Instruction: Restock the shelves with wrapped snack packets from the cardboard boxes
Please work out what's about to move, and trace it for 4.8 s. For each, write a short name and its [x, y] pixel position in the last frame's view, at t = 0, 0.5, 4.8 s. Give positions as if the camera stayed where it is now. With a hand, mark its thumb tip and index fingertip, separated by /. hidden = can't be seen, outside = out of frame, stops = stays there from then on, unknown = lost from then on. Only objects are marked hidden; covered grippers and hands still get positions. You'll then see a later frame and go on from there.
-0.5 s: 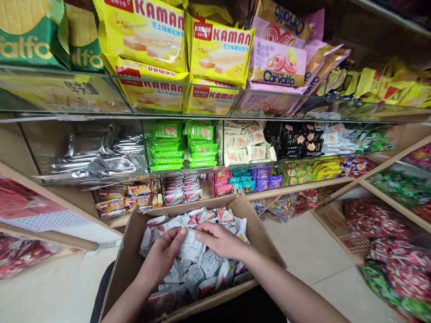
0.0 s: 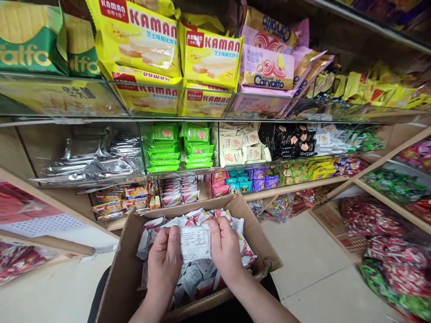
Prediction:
right hand: [213, 221]/[210, 228] [206, 237]/[204, 238] [195, 182]/[197, 183]

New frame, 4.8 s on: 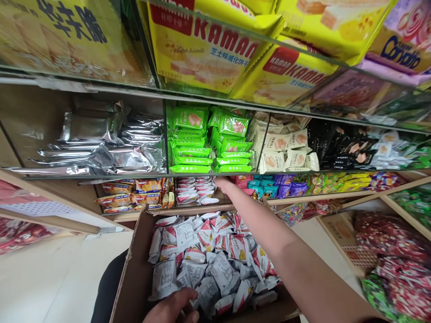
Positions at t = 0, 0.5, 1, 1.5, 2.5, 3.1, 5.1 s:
white and red snack packet: hidden hidden hidden [229, 270] [238, 319] [225, 273] hidden
right hand: [211, 176]/[213, 177] [210, 179]/[211, 176] [203, 197]/[204, 198] [238, 235]/[238, 248] outside [239, 283]/[237, 255] [210, 184]/[213, 181]

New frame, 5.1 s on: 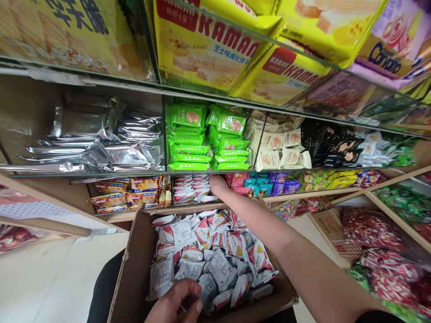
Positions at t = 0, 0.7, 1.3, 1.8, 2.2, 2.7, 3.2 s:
white and red snack packet: hidden hidden hidden [214, 259] [227, 258] [228, 269] [232, 267]
right hand: [208, 182]/[210, 180] [211, 185]/[212, 184] [228, 283]/[220, 261] [215, 277]/[214, 257] [235, 236]/[234, 241] [250, 233]/[247, 251] [258, 284]/[273, 293]

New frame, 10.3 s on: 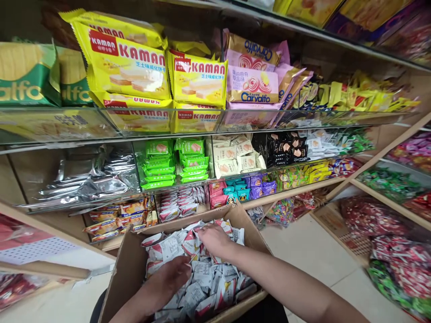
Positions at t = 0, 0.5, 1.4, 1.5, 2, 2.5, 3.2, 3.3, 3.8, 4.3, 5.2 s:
white and red snack packet: [200, 236] [194, 255] [190, 277] [188, 279] [181, 290] hidden hidden hidden hidden hidden hidden
left hand: [191, 267]/[193, 261] [186, 248]/[188, 244] [176, 262]/[174, 283] [174, 263]/[172, 285] [171, 275]/[169, 291] [167, 299]/[171, 290] [169, 301]/[173, 297] stops
right hand: [203, 238]/[199, 238] [207, 232]/[207, 241] [204, 249]/[200, 257] [202, 250]/[200, 260] [186, 282]/[183, 264] [197, 198]/[196, 196] [196, 205]/[198, 202] [197, 206]/[199, 203] [200, 202]/[201, 203] [200, 204]/[201, 205] [192, 206]/[194, 203]

